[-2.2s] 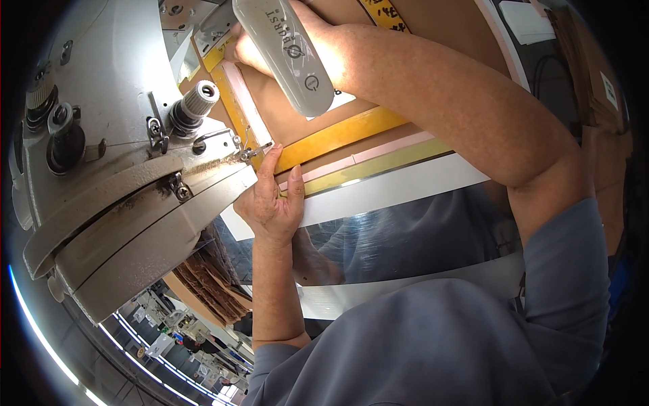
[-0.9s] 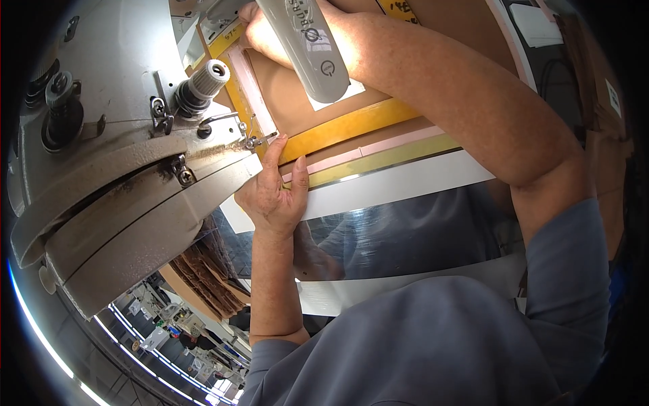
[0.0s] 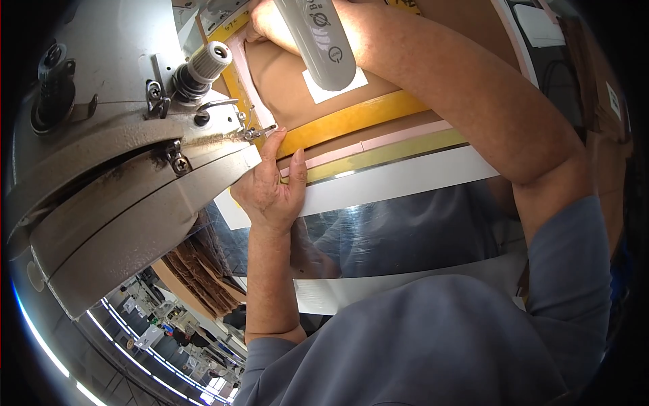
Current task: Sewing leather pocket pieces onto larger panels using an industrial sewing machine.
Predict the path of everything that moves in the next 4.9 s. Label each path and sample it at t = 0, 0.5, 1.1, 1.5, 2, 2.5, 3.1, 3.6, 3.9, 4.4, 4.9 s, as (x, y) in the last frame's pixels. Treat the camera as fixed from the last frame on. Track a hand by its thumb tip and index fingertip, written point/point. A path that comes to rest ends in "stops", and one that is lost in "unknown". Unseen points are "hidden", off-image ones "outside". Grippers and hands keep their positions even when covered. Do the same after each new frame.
brown leather pocket piece with white label: (306, 67) (307, 66) (317, 68) (330, 64) stops
left hand: (296, 149)/(280, 128) (296, 149)/(281, 127) (298, 151)/(281, 128) (298, 148)/(281, 126) (301, 148)/(283, 126) (300, 148)/(283, 126) (302, 146)/(284, 124) (304, 141)/(287, 124) (309, 142)/(288, 123) (319, 148)/(286, 124) (348, 149)/(299, 120)
right hand: (273, 43)/(269, 36) (275, 44)/(270, 37) (269, 63)/(263, 55) (264, 69)/(259, 60) (260, 76)/(244, 41) (278, 91)/(258, 55) (277, 82)/(254, 45) (273, 72)/(257, 44) (273, 70)/(259, 44) (287, 95)/(271, 64) (290, 93)/(264, 60)

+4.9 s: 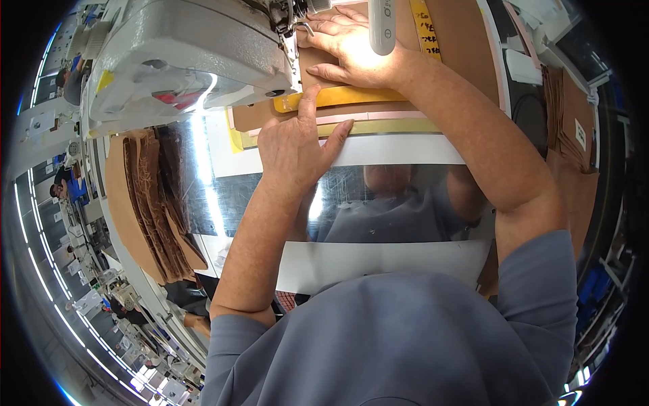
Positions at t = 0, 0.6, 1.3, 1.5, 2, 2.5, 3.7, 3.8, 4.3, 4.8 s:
yellow sewing template frame on white board: (360, 95) (359, 88) (358, 91) (360, 97) (361, 112) (363, 130) (363, 173) (364, 178) (362, 180) (369, 178)
large brown leather panel: (453, 46) (454, 37) (456, 42) (455, 45) (457, 60) (459, 75) (462, 113) (461, 117) (460, 119) (466, 112)
brown leather pocket piece with white label: (357, 53) (357, 44) (357, 47) (359, 51) (360, 61) (363, 76) (367, 116) (368, 120) (364, 124) (363, 125)
left hand: (348, 124)/(313, 91) (352, 115)/(317, 79) (355, 119)/(317, 84) (357, 125)/(319, 91) (358, 150)/(324, 104) (356, 168)/(326, 122) (355, 200)/(333, 165) (353, 200)/(334, 171) (331, 139)/(318, 107) (332, 142)/(322, 92)
right hand: (312, 68)/(301, 36) (309, 61)/(300, 30) (306, 66)/(296, 31) (311, 69)/(301, 34) (316, 78)/(305, 47) (319, 84)/(303, 54) (331, 127)/(318, 93) (330, 130)/(317, 96) (330, 130)/(312, 97) (367, 113)/(361, 94)

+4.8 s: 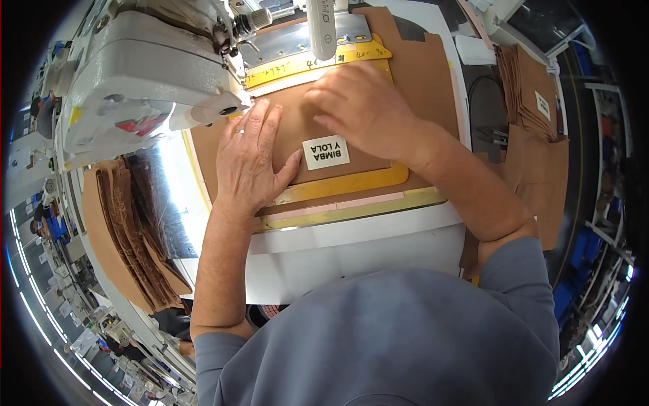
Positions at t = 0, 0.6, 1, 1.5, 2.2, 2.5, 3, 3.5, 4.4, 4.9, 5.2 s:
yellow sewing template frame on white board: (333, 181) (333, 181) (333, 181) (333, 181) (331, 184) (330, 184) (318, 185) (303, 188) (273, 193) (259, 196) (250, 198)
large brown leather panel: (418, 101) (421, 142) (421, 142) (421, 142) (423, 108) (420, 108) (410, 107) (405, 109) (330, 139) (289, 146) (269, 151)
brown leather pocket piece with white label: (319, 130) (320, 129) (320, 130) (320, 131) (321, 128) (320, 129) (307, 130) (291, 134) (264, 140) (248, 144) (239, 147)
left hand: (293, 151)/(277, 104) (298, 149)/(279, 101) (302, 146)/(281, 100) (308, 144)/(281, 102) (308, 142)/(283, 102) (306, 144)/(281, 105) (293, 143)/(270, 107) (277, 144)/(252, 109) (268, 147)/(240, 108) (263, 145)/(242, 108) (267, 145)/(260, 107)
right hand: (322, 118)/(314, 101) (370, 73)/(377, 70) (368, 70)/(383, 70) (373, 75)/(372, 69) (322, 127)/(319, 90) (322, 123)/(312, 90) (313, 128)/(302, 93) (313, 127)/(311, 91) (307, 133)/(303, 96) (293, 139)/(288, 101) (282, 143)/(280, 106)

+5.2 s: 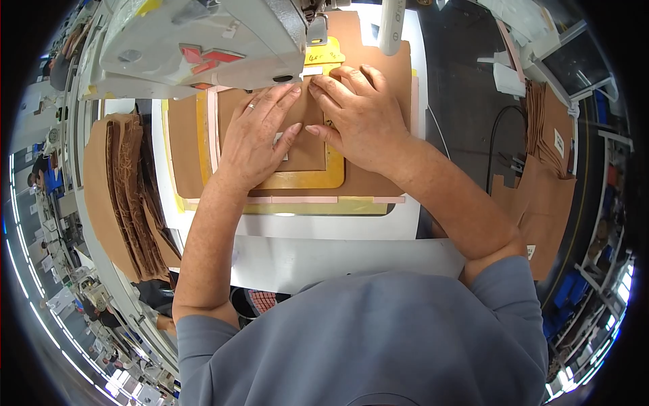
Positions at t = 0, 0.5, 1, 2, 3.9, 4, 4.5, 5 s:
yellow sewing template frame on white board: (270, 178) (259, 178) (256, 179) (262, 179) (257, 154) (258, 153) (254, 138) (254, 122)
large brown leather panel: (304, 132) (293, 139) (285, 139) (285, 138) (281, 116) (281, 115) (278, 100) (278, 90)
brown leather pocket piece with white label: (269, 124) (255, 129) (251, 130) (254, 131) (252, 112) (253, 110) (245, 100) (227, 101)
left hand: (297, 127)/(299, 88) (295, 130)/(300, 88) (299, 126)/(299, 91) (302, 127)/(303, 88) (295, 109)/(300, 89) (297, 110)/(303, 90) (293, 114)/(302, 90) (298, 118)/(300, 99)
right hand: (313, 128)/(319, 91) (314, 140)/(313, 108) (316, 187)/(315, 169) (320, 193)/(312, 171) (313, 170)/(307, 148) (312, 165)/(309, 142) (316, 150)/(308, 124) (321, 127)/(317, 100)

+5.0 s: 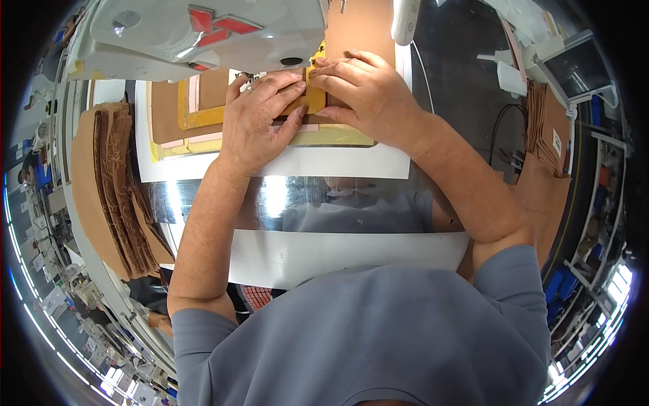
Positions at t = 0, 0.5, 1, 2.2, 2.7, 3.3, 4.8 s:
yellow sewing template frame on white board: (251, 110) (251, 91) (254, 79) (346, 65) stops
large brown leather panel: (279, 76) (305, 69) (333, 56) (346, 50) (378, 52) (385, 50) (433, 175)
brown leather pocket piece with white label: (223, 86) (218, 78) (218, 74) (352, 32) (352, 32) (352, 32) (429, 174)
crumpled white cloth: hidden hidden hidden (222, 255) (212, 251) (218, 190) (207, 202)
left hand: (298, 106)/(301, 86) (296, 102)/(300, 78) (288, 98)/(285, 80) (220, 210)/(185, 184) (234, 253)/(198, 240) (224, 196)/(202, 175) (346, 209)/(352, 163)
right hand: (322, 116)/(319, 88) (325, 95)/(322, 69) (331, 82)/(327, 59) (372, 80)/(373, 53) (443, 54)/(468, 36) (441, 50)/(448, 37) (473, 234)/(502, 221)

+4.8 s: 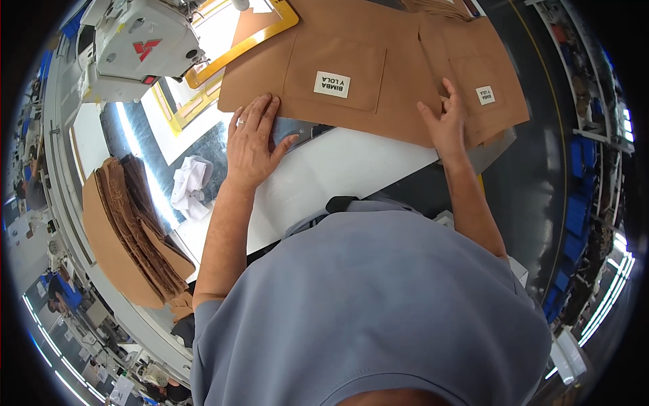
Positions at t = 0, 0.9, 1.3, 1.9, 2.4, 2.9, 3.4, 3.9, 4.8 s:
large brown leather panel: (335, 69) (338, 94) (464, 68) (465, 85) (458, 75) stops
brown leather pocket piece with white label: (336, 73) (320, 102) (438, 76) (475, 101) (486, 98) stops
crumpled white cloth: (192, 187) (192, 187) (192, 187) (192, 187) (192, 180) (175, 191) (168, 199) (202, 251) (208, 333)
left hand: (293, 136)/(275, 99) (268, 159)/(277, 143) (372, 144)/(394, 128) (370, 135)/(373, 125) (210, 186)/(187, 185) (180, 195)/(172, 189) (187, 197)/(179, 190) (212, 249)/(208, 245) (209, 335)/(207, 341)
right hand: (421, 103)/(442, 80) (414, 79)/(418, 80) (502, 40)/(503, 37) (503, 59)/(506, 54) (384, 38)/(383, 26) (368, 46)/(370, 25) (352, 82)/(345, 65) (352, 75)/(346, 59) (348, 71)/(342, 54)

